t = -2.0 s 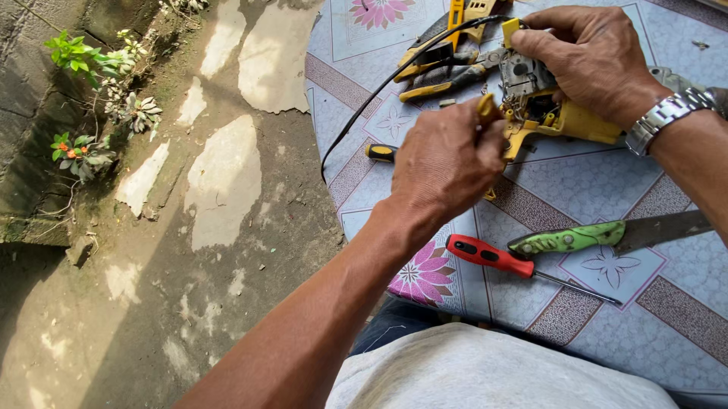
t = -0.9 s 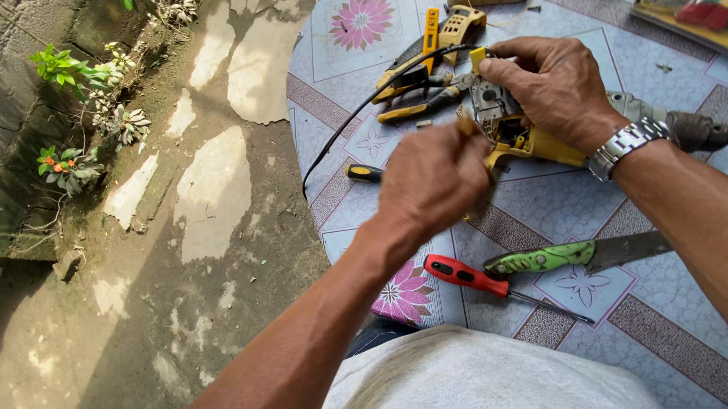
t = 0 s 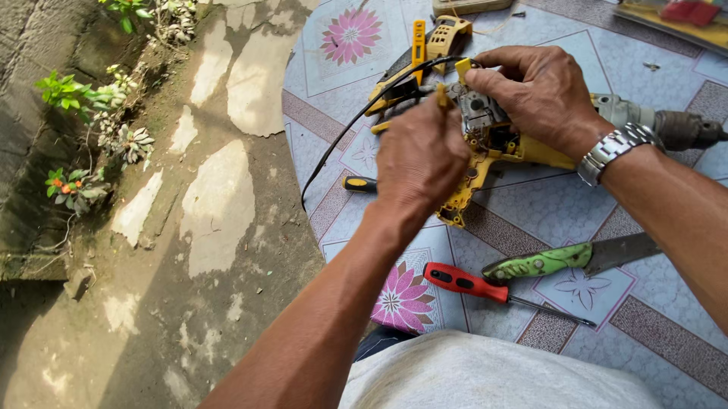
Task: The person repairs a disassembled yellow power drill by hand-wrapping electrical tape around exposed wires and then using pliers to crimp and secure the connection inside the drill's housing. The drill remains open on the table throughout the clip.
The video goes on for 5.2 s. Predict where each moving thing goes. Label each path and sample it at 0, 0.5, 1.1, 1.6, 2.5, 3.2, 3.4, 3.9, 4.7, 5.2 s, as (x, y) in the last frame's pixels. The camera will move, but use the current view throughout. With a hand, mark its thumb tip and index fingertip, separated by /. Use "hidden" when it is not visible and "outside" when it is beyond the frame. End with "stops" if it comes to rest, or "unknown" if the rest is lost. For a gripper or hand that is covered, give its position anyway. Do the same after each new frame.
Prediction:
yellow-handled paintbrush: (442, 100) (444, 99) (447, 100) (438, 117) (489, 136) (429, 126) (419, 130) (453, 131) (448, 123) (445, 120)
opened yellow power drill: (518, 145) (518, 145) (517, 146) (520, 146) (534, 141) (526, 138) (524, 140) (530, 140) (526, 144) (523, 141)
left hand: (459, 113)/(453, 124) (465, 119)/(461, 135) (455, 121)/(454, 132) (447, 125)/(447, 137) (472, 124)/(478, 123) (413, 109)/(423, 116) (416, 114)/(424, 118) (426, 116)/(436, 122) (421, 103)/(433, 113) (426, 100)/(436, 114)

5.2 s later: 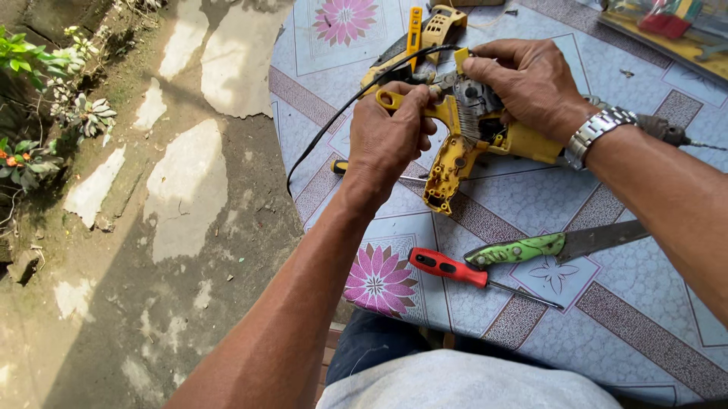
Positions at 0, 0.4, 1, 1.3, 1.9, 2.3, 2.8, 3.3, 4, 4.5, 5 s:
yellow-handled paintbrush: (439, 110) (441, 111) (435, 88) (431, 93) (409, 91) (437, 83) (437, 112) (440, 92) (405, 135) (427, 219) (422, 283)
opened yellow power drill: (508, 136) (511, 136) (528, 129) (527, 131) (521, 129) (524, 132) (523, 135) (522, 131) (517, 134) (511, 136) (506, 134)
left hand: (422, 89)/(430, 104) (424, 86)/(428, 98) (423, 70)/(432, 79) (417, 72)/(426, 84) (408, 66)/(419, 79) (415, 71)/(426, 83) (427, 82)/(439, 103) (430, 74)/(438, 87) (426, 134)/(432, 133) (426, 296)/(435, 268) (429, 352)/(436, 340)
right hand: (469, 67)/(473, 58) (472, 65)/(475, 59) (483, 55)/(488, 54) (478, 55)/(484, 57) (472, 59)/(478, 62) (476, 59)/(483, 61) (476, 60)/(483, 61) (481, 57)/(483, 57) (478, 59)/(478, 56) (470, 62)/(472, 55) (470, 66)/(473, 60)

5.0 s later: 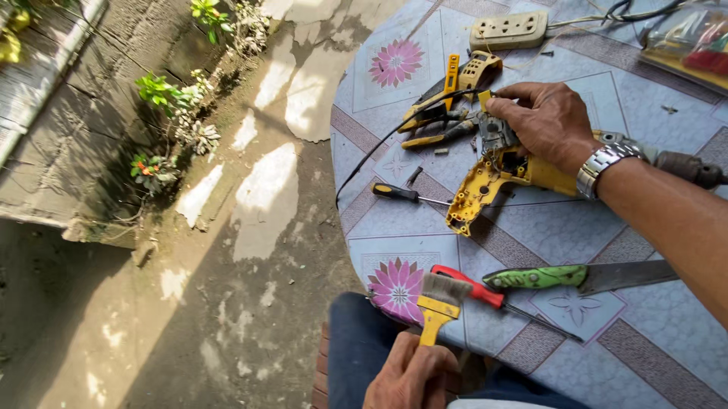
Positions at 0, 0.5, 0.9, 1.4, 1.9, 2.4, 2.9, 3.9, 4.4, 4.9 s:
yellow-handled paintbrush: (438, 309) (420, 234) (430, 180) (440, 145) (433, 135) (431, 143) (453, 132) (457, 146) (457, 122) (471, 161)
left hand: (439, 378)/(446, 367) (459, 295)/(441, 250) (447, 160)/(450, 157) (426, 133)/(436, 137) (413, 120)/(428, 129) (418, 134)/(423, 133) (441, 117)/(450, 129) (442, 130)/(451, 142) (436, 115)/(443, 124) (461, 134)/(470, 150)
right hand: (491, 108)/(497, 101) (484, 105)/(488, 97) (481, 107)/(485, 101) (481, 108)/(487, 101) (475, 108)/(483, 103) (478, 111)/(483, 109) (481, 110)/(487, 106) stops

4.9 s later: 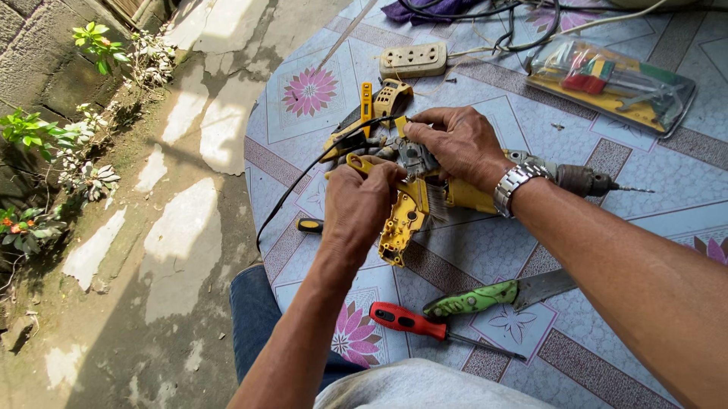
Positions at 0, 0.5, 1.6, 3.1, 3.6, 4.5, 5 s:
yellow-handled paintbrush: (405, 185) (387, 147) (384, 158) (404, 180) (392, 155) (399, 128) (380, 135)
left hand: (392, 160)/(403, 174) (366, 134)/(378, 146) (392, 145)/(397, 154) (379, 163)/(395, 166) (375, 141)/(387, 156) (390, 91)/(389, 117) (367, 110)/(364, 128)
right hand: (409, 129)/(413, 126) (412, 128)/(414, 123) (411, 129)/(415, 126) (410, 127)/(413, 125) (412, 131)/(407, 132) (426, 174)/(412, 136) (429, 168)/(417, 139)

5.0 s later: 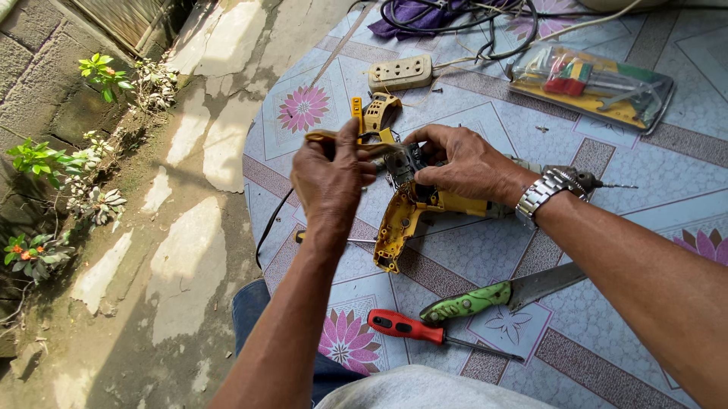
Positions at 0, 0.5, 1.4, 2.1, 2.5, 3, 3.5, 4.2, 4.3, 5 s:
yellow-handled paintbrush: (370, 148) (384, 142) (396, 129) (402, 136) (402, 134) (369, 146) (393, 142) (392, 148) (399, 149) (394, 131)
left hand: (354, 124)/(354, 141) (349, 121)/(369, 144) (375, 100)/(386, 127) (383, 104)/(394, 133) (384, 100)/(397, 121) (364, 110)/(368, 132) (382, 109)/(389, 134) (381, 127)/(385, 141) (388, 131)/(391, 146) (395, 126)/(396, 138)

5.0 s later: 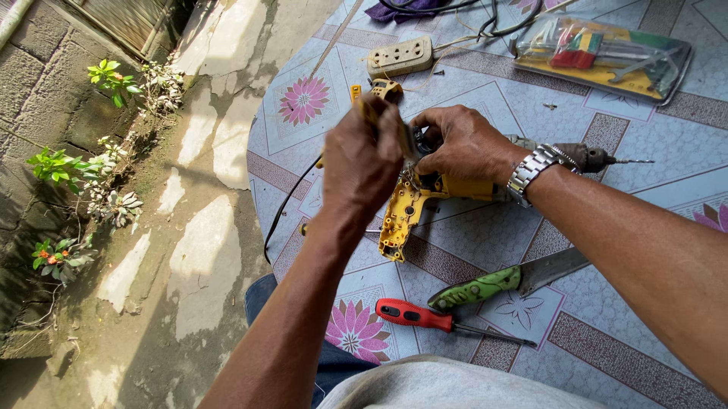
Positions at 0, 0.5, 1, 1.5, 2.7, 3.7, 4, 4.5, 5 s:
yellow-handled paintbrush: (387, 119) (392, 140) (388, 112) (388, 150) (386, 150) (380, 121) (392, 117) (396, 126) (397, 134)
left hand: (387, 114)/(390, 126) (392, 130)/(395, 141) (391, 111)/(392, 121) (407, 150)/(404, 160) (386, 136)/(388, 154) (378, 112)/(380, 130) (392, 102)/(386, 118) (411, 112)/(395, 119) (395, 130)/(396, 142)

